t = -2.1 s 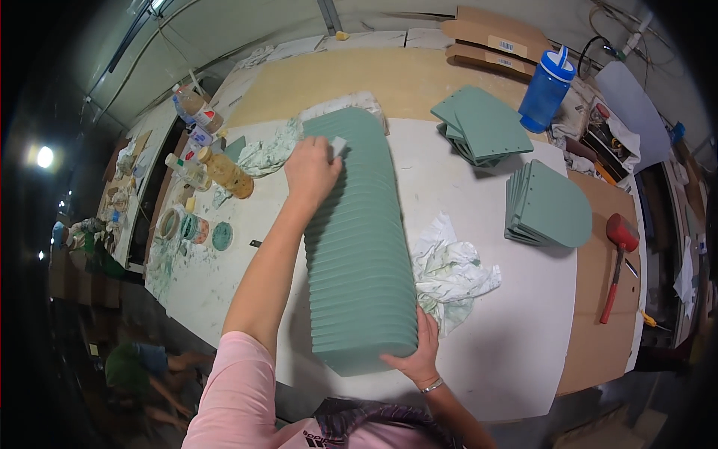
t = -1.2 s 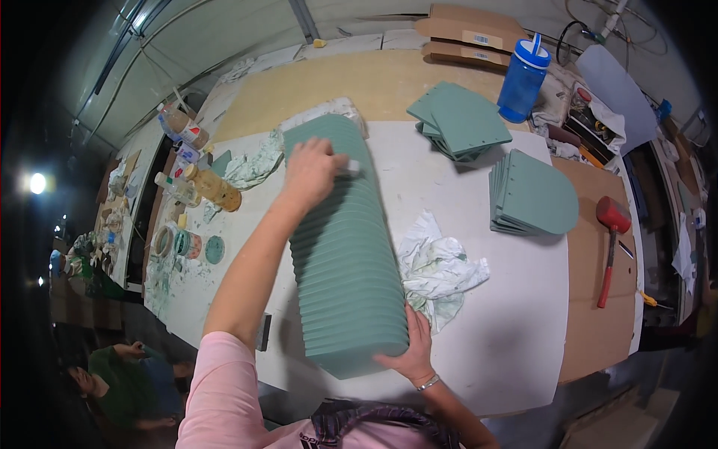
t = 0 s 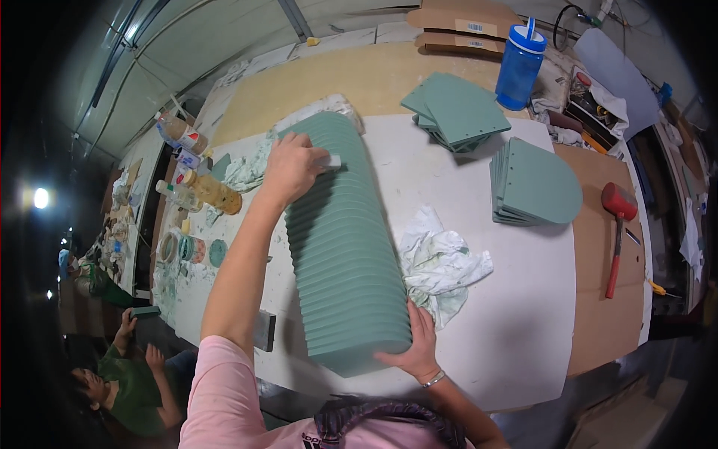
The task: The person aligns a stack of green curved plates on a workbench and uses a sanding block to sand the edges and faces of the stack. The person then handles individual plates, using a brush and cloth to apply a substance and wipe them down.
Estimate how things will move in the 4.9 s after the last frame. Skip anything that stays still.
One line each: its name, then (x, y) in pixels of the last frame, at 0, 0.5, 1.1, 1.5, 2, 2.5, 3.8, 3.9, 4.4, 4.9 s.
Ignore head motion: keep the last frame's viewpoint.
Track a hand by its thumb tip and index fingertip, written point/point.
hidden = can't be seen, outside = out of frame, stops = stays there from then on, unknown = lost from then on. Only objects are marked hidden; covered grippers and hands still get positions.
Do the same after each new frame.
small grey sanding block: (332, 162) (360, 166) (311, 217) (301, 212) (288, 221) (282, 224) (282, 245) (290, 250) (297, 263) (324, 253)
left hand: (325, 172)/(333, 158) (353, 179)/(352, 166) (305, 226)/(294, 217) (293, 223)/(282, 216) (281, 231)/(278, 216) (291, 233)/(280, 227) (293, 255)/(281, 249) (301, 261)/(289, 252) (295, 271)/(292, 256) (319, 258)/(323, 244)

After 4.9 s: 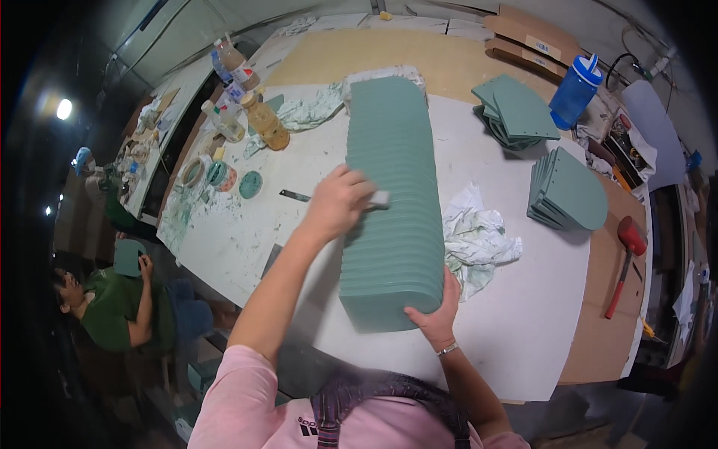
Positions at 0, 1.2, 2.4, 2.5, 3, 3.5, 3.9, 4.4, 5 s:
small grey sanding block: (378, 199) (384, 199) (371, 211) (367, 215) (359, 229) (387, 228) (363, 219) (378, 224) (399, 248)
left hand: (371, 203)/(381, 190) (371, 203)/(384, 193) (357, 223)/(354, 207) (355, 225)/(354, 208) (357, 236)/(360, 220) (379, 236)/(384, 221) (362, 231)/(362, 214) (368, 230)/(358, 221) (387, 253)/(376, 240)
right hand: (405, 308)/(450, 267) (406, 306)/(451, 264) (402, 305)/(449, 263) (402, 305)/(450, 264) (407, 308)/(455, 265) (402, 293)/(448, 235) (406, 292)/(451, 235) (403, 292)/(447, 234) (416, 289)/(453, 233)

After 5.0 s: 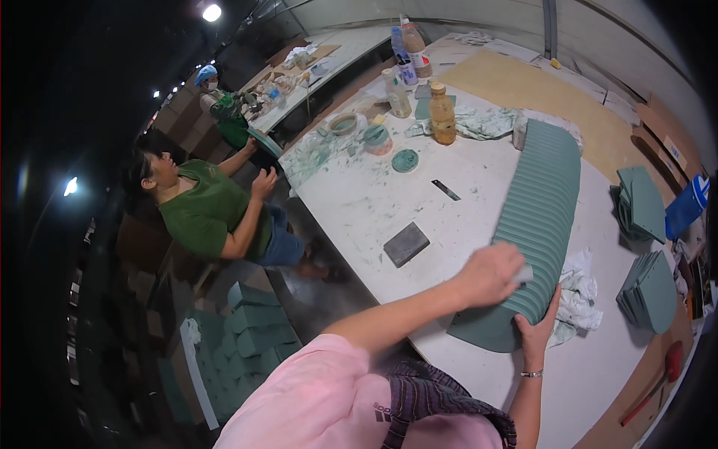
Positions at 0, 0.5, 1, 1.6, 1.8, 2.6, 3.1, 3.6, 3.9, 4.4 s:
small grey sanding block: (523, 274) (483, 244) (505, 258) (489, 262) (490, 262) (511, 267) (522, 272) (487, 252) (493, 287) (459, 274)
left hand: (511, 274)/(509, 259) (479, 252)/(475, 239) (492, 266)/(498, 251) (476, 264)/(491, 253) (474, 264)/(489, 254) (499, 268)/(512, 262) (509, 270)/(524, 264) (483, 264)/(492, 253) (485, 289)/(485, 278) (459, 283)/(460, 271)
right hand: (515, 315)/(559, 283) (500, 318)/(554, 287) stops

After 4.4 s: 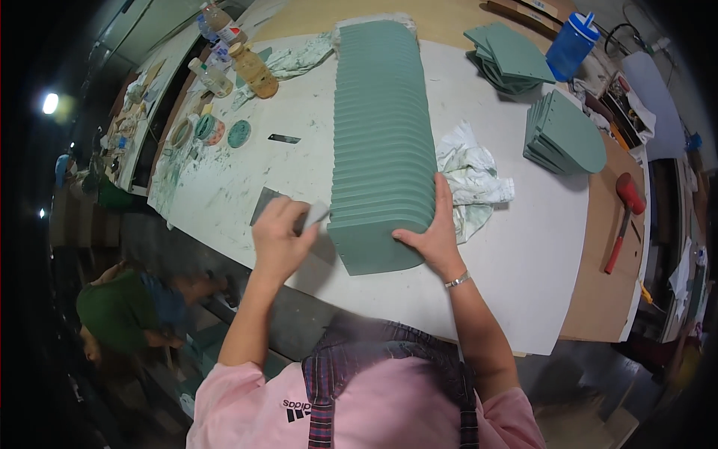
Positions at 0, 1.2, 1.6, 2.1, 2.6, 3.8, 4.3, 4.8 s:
small grey sanding block: (315, 214) (326, 137) (340, 143) (334, 150) (327, 155) (325, 169) (341, 189) (356, 133)
left hand: (322, 223)/(313, 211) (328, 153)/(326, 135) (329, 152)/(331, 134) (316, 154)/(327, 136) (314, 163)/(328, 143) (313, 179)/(331, 163) (319, 194)/(337, 176) (347, 143)/(344, 127)

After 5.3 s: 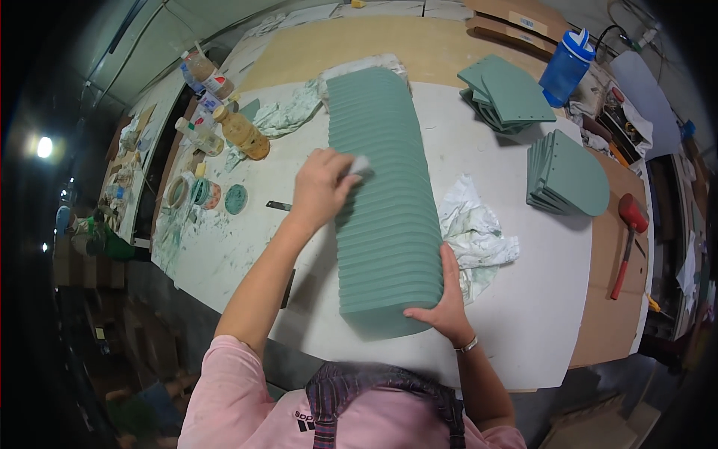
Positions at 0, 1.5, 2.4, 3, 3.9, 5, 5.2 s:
small grey sanding block: (360, 167) (357, 196) (357, 209) (386, 144) (380, 123) (401, 105) (354, 80)
left hand: (355, 178)/(352, 163) (339, 205)/(349, 184) (337, 217)/(347, 196) (380, 156)/(382, 139) (365, 127)/(374, 113) (382, 101)/(391, 94) (363, 93)/(356, 86)
right hand: (403, 313)/(443, 245) (402, 318)/(444, 246) (404, 316)/(444, 246) (443, 220)/(443, 195) (447, 225)/(445, 202) (450, 228)/(446, 203) unknown

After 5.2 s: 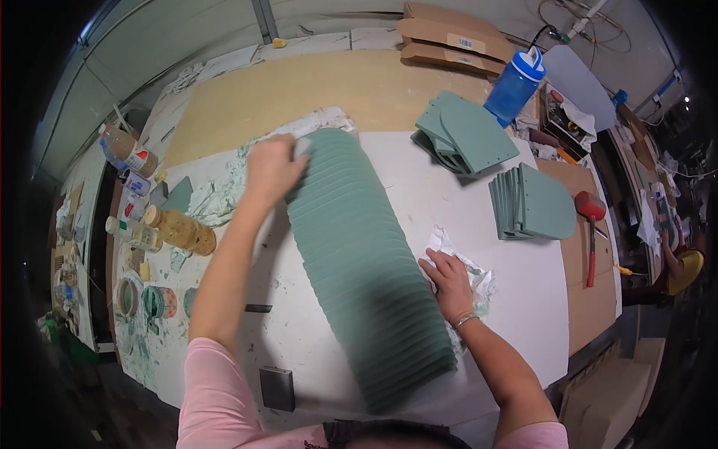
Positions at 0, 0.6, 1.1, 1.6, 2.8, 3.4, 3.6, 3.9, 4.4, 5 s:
small grey sanding block: (302, 148) (307, 116) (268, 150) (292, 162) hidden (269, 141) (321, 170) (301, 178) (301, 172) (330, 222)
left hand: (315, 162)/(304, 154) (314, 123)/(302, 117) (275, 159)/(270, 146) (294, 166)/(298, 152) (305, 134)/(292, 131) (280, 142)/(267, 143) (313, 173)/(300, 166) (298, 183)/(294, 171) (297, 180)/(301, 163) (318, 225)/(329, 211)

